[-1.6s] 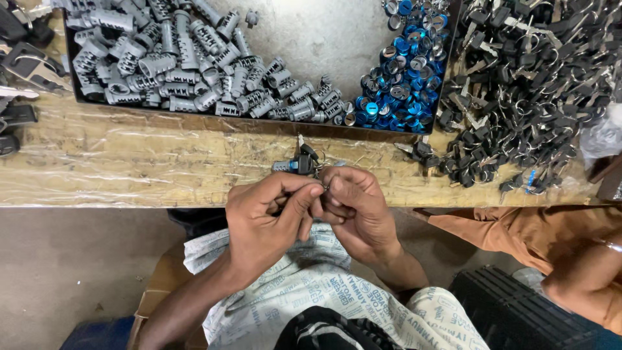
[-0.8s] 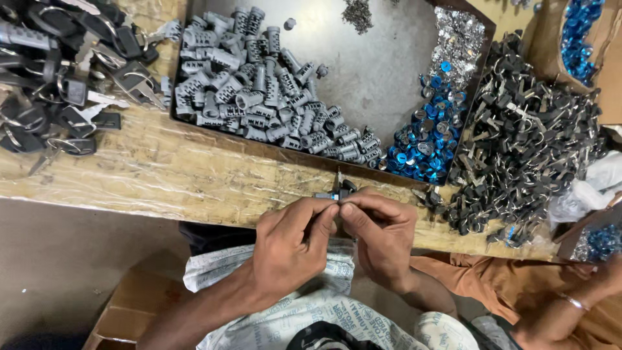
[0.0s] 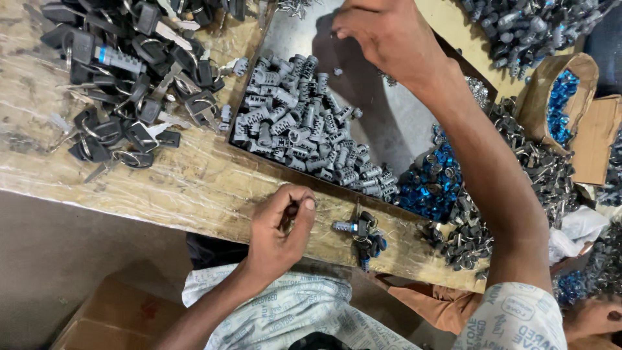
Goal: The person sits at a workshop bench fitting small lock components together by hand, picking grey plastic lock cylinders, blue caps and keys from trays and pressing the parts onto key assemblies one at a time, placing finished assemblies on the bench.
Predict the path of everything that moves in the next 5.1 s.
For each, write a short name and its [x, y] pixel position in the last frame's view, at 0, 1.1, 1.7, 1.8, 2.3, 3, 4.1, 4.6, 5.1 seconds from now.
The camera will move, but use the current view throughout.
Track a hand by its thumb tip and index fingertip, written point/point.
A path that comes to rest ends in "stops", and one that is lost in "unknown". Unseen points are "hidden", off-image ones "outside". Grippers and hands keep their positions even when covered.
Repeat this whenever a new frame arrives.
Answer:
small metal pin: hidden hidden [345, 256] [350, 263] [350, 266] [352, 269] hidden hidden hidden
left hand: [311, 203]/[310, 206] [279, 197]/[282, 200] [325, 253]/[331, 254] [329, 256]/[334, 257] [336, 262]/[342, 261] [340, 263]/[343, 262] [311, 233]/[312, 229] [321, 233]/[321, 229] [316, 227]/[315, 228]

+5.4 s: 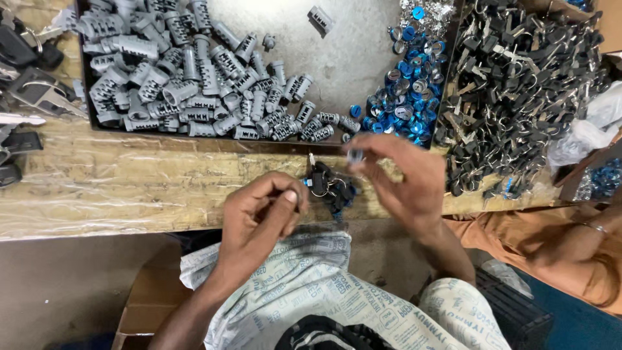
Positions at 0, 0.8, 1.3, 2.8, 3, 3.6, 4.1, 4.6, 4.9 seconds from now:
bunch of black keys with lock cylinders: [330, 188] [330, 188] [330, 188] [330, 188] [330, 188] [330, 188] [330, 188] [308, 175] [329, 181]
grey lock cylinder: [356, 156] [334, 213] [334, 214] [262, 174] [262, 169] [318, 242] [289, 221] [257, 198] [259, 192]
blue lock cap: [356, 111] [356, 111] [356, 111] [341, 82] [342, 82] [327, 239] [317, 243] [263, 195] [261, 189]
left hand: [295, 194]/[303, 200] [319, 210]/[321, 213] [319, 214]/[319, 217] [260, 173]/[256, 164] [262, 171]/[256, 162] [317, 247]/[310, 240] [317, 248]/[320, 242] [264, 189]/[258, 179] [266, 187]/[259, 177]
right hand: [349, 154]/[354, 135] [327, 220]/[341, 200] [328, 217]/[346, 202] [342, 92]/[349, 79] [348, 89]/[350, 71] [323, 245]/[327, 231] [309, 249]/[319, 244] [298, 177]/[321, 162] [322, 175]/[326, 160]

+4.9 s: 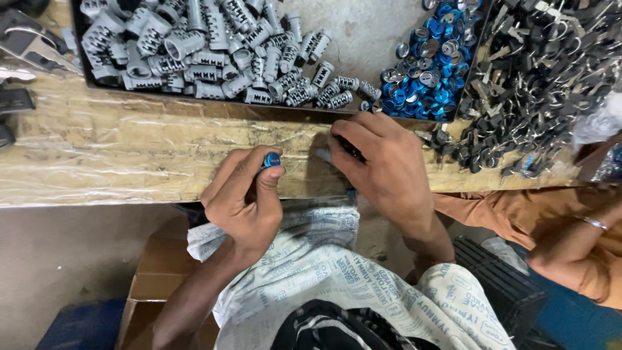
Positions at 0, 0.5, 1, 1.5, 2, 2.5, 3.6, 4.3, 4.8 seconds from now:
bunch of black keys with lock cylinders: [342, 154] [332, 152] [333, 149] [328, 147] [348, 179] [334, 171] [333, 144] stops
grey lock cylinder: [269, 163] [267, 158] [265, 157] [256, 156] [291, 151] hidden hidden hidden hidden
blue lock cap: [272, 159] [273, 153] [273, 151] [267, 149] [300, 150] [319, 145] hidden hidden hidden
left hand: [276, 158]/[268, 148] [283, 150]/[271, 138] [284, 149]/[274, 135] [276, 151]/[270, 140] [305, 157]/[305, 140] [300, 153]/[315, 132] [322, 159]/[327, 153] [296, 128]/[294, 129] [285, 125]/[286, 129]
right hand: [335, 147]/[339, 131] [416, 160]/[408, 149] [354, 159]/[362, 138] [360, 156]/[360, 144] [346, 157]/[349, 145] [330, 145]/[329, 132] [339, 166]/[334, 155] outside outside

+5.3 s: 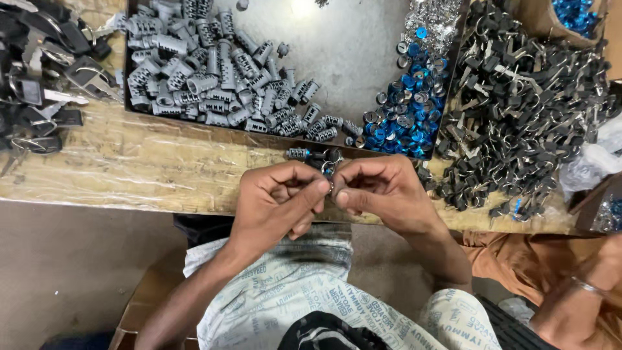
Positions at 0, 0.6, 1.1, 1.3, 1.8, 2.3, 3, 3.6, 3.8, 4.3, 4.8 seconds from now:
small metal pin: hidden hidden hidden hidden hidden outside [323, 188] [328, 206] [319, 200] [317, 194] hidden
left hand: [316, 186]/[321, 189] [326, 191]/[323, 189] [296, 152]/[298, 154] [306, 160]/[304, 158] [315, 166]/[313, 164] [309, 160]/[307, 155] [307, 181]/[314, 177] [315, 204]/[326, 203] [310, 202]/[321, 199] [309, 197]/[317, 193] [308, 181]/[311, 180]
right hand: [343, 198]/[338, 191] [334, 187]/[336, 180] [308, 15]/[304, 3] outside outside outside [329, 179]/[339, 173] [326, 205]/[337, 202] [321, 201]/[331, 199] [330, 192]/[330, 183] unknown

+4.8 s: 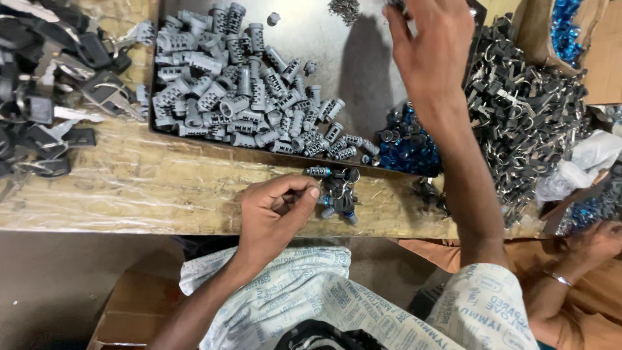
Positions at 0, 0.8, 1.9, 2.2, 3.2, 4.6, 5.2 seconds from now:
grey lock cylinder: hidden [346, 215] [343, 227] [338, 229] [293, 190] [311, 250] [260, 195]
blue lock cap: hidden hidden hidden hidden hidden [314, 248] [263, 191]
left hand: [315, 192]/[317, 191] [334, 215]/[339, 222] [335, 224]/[329, 228] [332, 230]/[325, 227] [291, 189]/[288, 185] [324, 242]/[329, 233] [268, 191]/[264, 179]

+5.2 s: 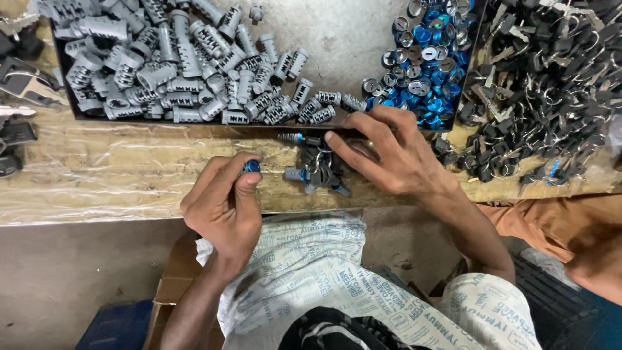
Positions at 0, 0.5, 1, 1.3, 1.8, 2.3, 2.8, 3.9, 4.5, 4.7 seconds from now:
bunch of black keys with lock cylinders: [316, 163] [343, 175] [336, 183] [332, 187] [319, 204] [331, 187] [321, 174] [312, 164] stops
grey lock cylinder: [249, 170] [258, 175] [299, 186] [300, 195] hidden hidden hidden hidden hidden hidden
blue lock cap: [252, 166] [261, 171] [304, 183] [306, 193] hidden hidden hidden hidden hidden hidden
left hand: [256, 165]/[252, 153] [270, 173]/[269, 160] [306, 181]/[313, 172] [288, 192]/[305, 177] [312, 205]/[299, 170] [301, 170]/[307, 171] [299, 150]/[285, 166] [258, 156]/[252, 148] [252, 145]/[254, 141] [298, 176]/[305, 167]
right hand: [354, 143]/[328, 134] [375, 183]/[375, 168] [343, 177]/[349, 166] [327, 193]/[332, 193] [338, 176]/[336, 173] [371, 137]/[358, 121] [381, 140]/[374, 139] outside outside [364, 149]/[365, 154]

